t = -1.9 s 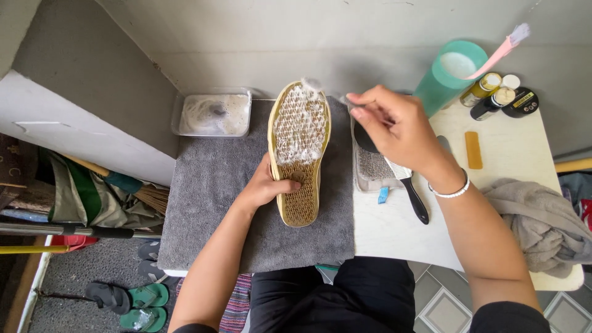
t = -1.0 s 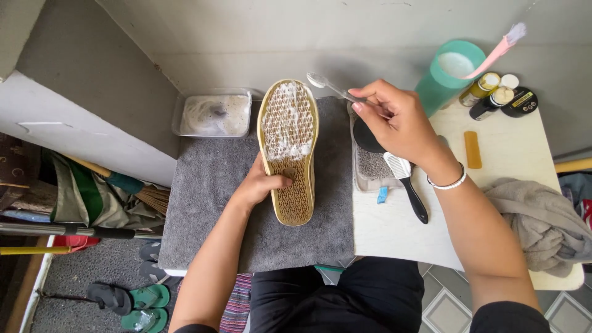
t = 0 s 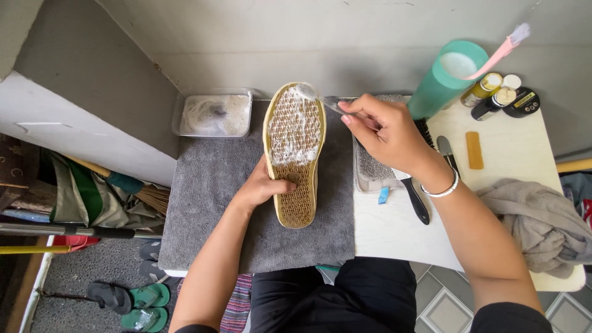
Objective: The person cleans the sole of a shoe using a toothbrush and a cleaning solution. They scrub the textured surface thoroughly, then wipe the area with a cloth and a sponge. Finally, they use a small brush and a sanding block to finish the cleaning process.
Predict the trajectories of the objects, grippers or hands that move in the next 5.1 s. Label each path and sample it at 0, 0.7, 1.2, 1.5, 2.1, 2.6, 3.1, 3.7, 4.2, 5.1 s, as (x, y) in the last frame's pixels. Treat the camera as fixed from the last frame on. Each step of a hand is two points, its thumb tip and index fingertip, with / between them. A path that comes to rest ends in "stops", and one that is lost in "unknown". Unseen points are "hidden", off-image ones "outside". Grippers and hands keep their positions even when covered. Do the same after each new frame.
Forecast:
clear-handled toothbrush: (333, 105) (327, 131) (333, 144) (340, 103) (312, 143) (328, 107) (315, 138) (321, 118) (339, 101) (339, 98)
left hand: (296, 191)/(300, 153) (289, 183)/(286, 148) (291, 182)/(289, 147) (292, 180)/(290, 147) (295, 180)/(296, 145) (308, 185)/(294, 139) (302, 180)/(300, 153) (308, 185)/(309, 154) (303, 187)/(308, 155) (303, 186)/(309, 155)
right hand: (348, 117)/(345, 117) (347, 136)/(337, 134) (350, 148)/(346, 149) (355, 115)/(349, 106) (329, 149)/(321, 147) (341, 121)/(336, 115) (330, 144)/(328, 146) (334, 134)/(333, 134) (354, 113)/(349, 107) (354, 110)/(350, 107)

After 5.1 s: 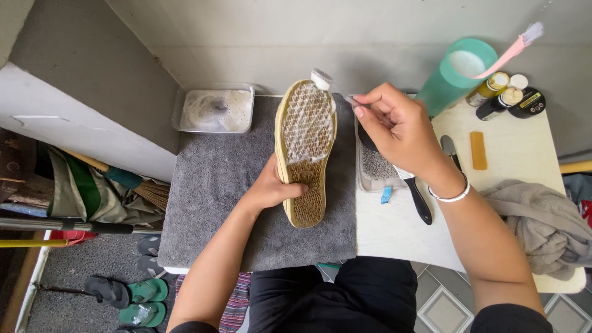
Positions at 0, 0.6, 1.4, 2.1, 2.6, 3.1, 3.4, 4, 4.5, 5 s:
sneaker with tan textured sole: (304, 153) (293, 151) (296, 149) (305, 151) (301, 148) (297, 151) (308, 161) (304, 165) (305, 165) (305, 160)
clear-handled toothbrush: (346, 96) (332, 126) (352, 93) (327, 108) (337, 101) (333, 97) (274, 85) (250, 125) (271, 114) (261, 104)
left hand: (307, 185)/(313, 154) (297, 185)/(299, 149) (307, 179)/(301, 144) (315, 188)/(293, 123) (317, 180)/(284, 123) (307, 181)/(299, 137) (314, 196)/(306, 146) (306, 204)/(304, 162) (310, 204)/(304, 163) (309, 200)/(305, 148)
right hand: (360, 109)/(357, 105) (347, 132)/(340, 130) (363, 109)/(359, 104) (340, 126)/(334, 122) (348, 118)/(342, 114) (349, 112)/(340, 107) (315, 95)/(313, 102) (294, 101)/(292, 104) (335, 133)/(333, 132) (333, 142)/(329, 138)

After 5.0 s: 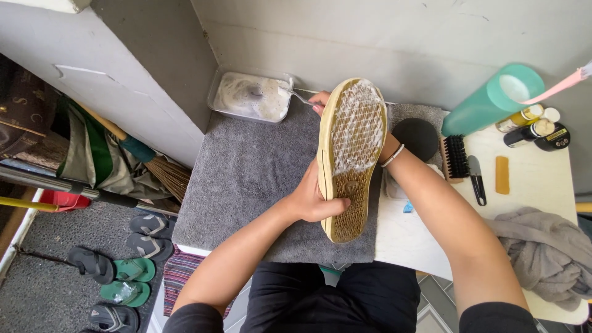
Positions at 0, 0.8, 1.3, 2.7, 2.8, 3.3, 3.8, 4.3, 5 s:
sneaker with tan textured sole: (351, 160) (351, 162) (337, 152) (347, 155) (347, 156) (351, 159) (353, 163) (354, 164) (350, 160)
clear-handled toothbrush: (302, 99) (304, 94) (310, 94) (331, 107) stops
round black sponge: (415, 140) (415, 140) (415, 140) (407, 117) (408, 119) (395, 96) (387, 66) (373, 71) (365, 113)
left hand: (348, 201)/(352, 148) (345, 202)/(349, 154) (335, 188)/(340, 144) (347, 192)/(353, 154) (348, 192)/(353, 154) (351, 193)/(355, 155) (353, 197)/(354, 180) (352, 196)/(355, 151) (348, 190)/(356, 159)
right hand: (363, 147)/(360, 144) (338, 100)/(332, 93) (370, 100)/(364, 89) (422, 127)/(430, 107) (424, 128)/(431, 109) (415, 106)/(421, 87) (412, 72)/(414, 55) (408, 77)/(416, 59) (396, 131)/(394, 120)

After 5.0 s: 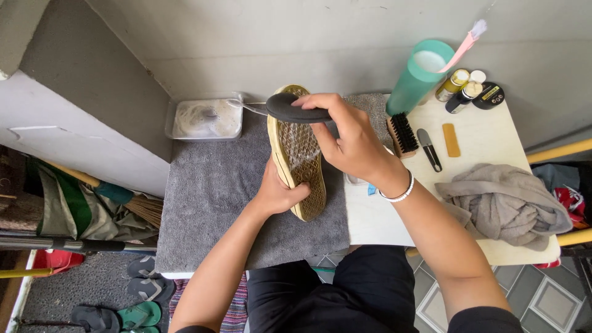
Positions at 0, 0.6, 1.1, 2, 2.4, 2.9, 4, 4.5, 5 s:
round black sponge: (299, 108) (341, 90) (341, 89) (342, 87) (307, 101) (313, 144) (334, 132) (318, 160) (344, 159)
left hand: (301, 181)/(301, 151) (296, 175)/(296, 138) (295, 177)/(293, 138) (297, 179)/(296, 137) (298, 176)/(298, 143) (298, 178)/(293, 139) (298, 178)/(288, 137) (312, 186)/(291, 138) (316, 191)/(294, 136)
right hand: (311, 116)/(304, 106) (350, 90)/(351, 76) (321, 142)/(310, 136) (348, 89)/(334, 77) (327, 104)/(299, 98) (328, 147)/(305, 138) (340, 134)/(323, 124) (329, 171)/(317, 153) (360, 161)/(333, 148)

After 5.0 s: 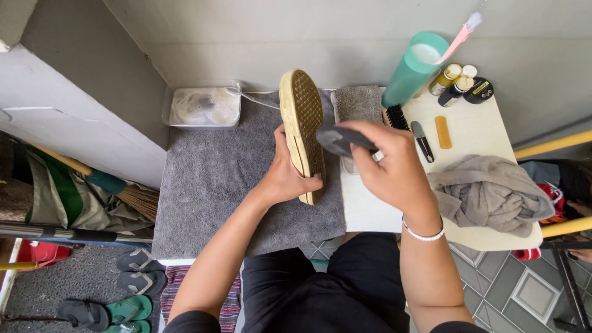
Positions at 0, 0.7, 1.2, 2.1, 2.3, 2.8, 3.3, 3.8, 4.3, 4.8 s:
sneaker with tan textured sole: (302, 135) (298, 135) (255, 124) (272, 131) (276, 133) (283, 134) (272, 127) (276, 127) (306, 137) (308, 150)
round black sponge: (346, 142) (348, 112) (311, 165) (324, 170) (324, 170) (324, 170) (324, 170) (324, 170) (324, 170) hidden
crumpled gray cloth: (490, 193) (490, 193) (490, 193) (490, 193) (490, 193) (475, 191) (479, 190) (480, 190) (502, 188) (502, 188)
white brush with black handle: (378, 156) (378, 156) (378, 156) (378, 156) (378, 156) (378, 156) (378, 156) (378, 156) (378, 156) (397, 142)
left hand: (315, 177)/(294, 123) (307, 172)/(289, 122) (269, 154)/(260, 122) (281, 163)/(276, 125) (283, 166)/(280, 126) (288, 167)/(287, 132) (279, 161)/(278, 127) (281, 161)/(281, 127) (315, 163)/(313, 130) (312, 177)/(313, 142)
right hand: (361, 144)/(335, 131) (358, 113)/(350, 97) (322, 176)/(303, 167) (344, 151)/(340, 131) (349, 123)/(346, 101) (485, 178)/(493, 159) (498, 170)/(551, 151) (516, 171)/(536, 149) (407, 177)/(418, 162) (400, 153)/(403, 137)

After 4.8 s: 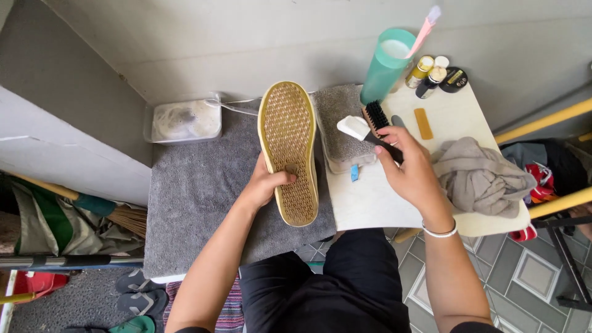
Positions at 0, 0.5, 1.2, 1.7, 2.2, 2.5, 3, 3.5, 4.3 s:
white brush with black handle: (373, 139) (322, 94) (318, 96) (325, 79) (325, 104) (326, 94) (319, 107) (312, 96) (307, 102)
left hand: (295, 180)/(294, 145) (301, 184)/(303, 153) (301, 180)/(305, 149) (305, 181)/(305, 153) (305, 183)/(300, 156) (301, 185)/(300, 154) (298, 180)/(295, 152) stops
right hand: (379, 148)/(380, 133) (327, 101)/(321, 101) (322, 107)/(318, 113) (329, 91)/(325, 97) (327, 116)/(324, 120) (330, 107)/(325, 108) (323, 117)/(322, 119) (317, 109)/(311, 112) (315, 113)/(310, 117)

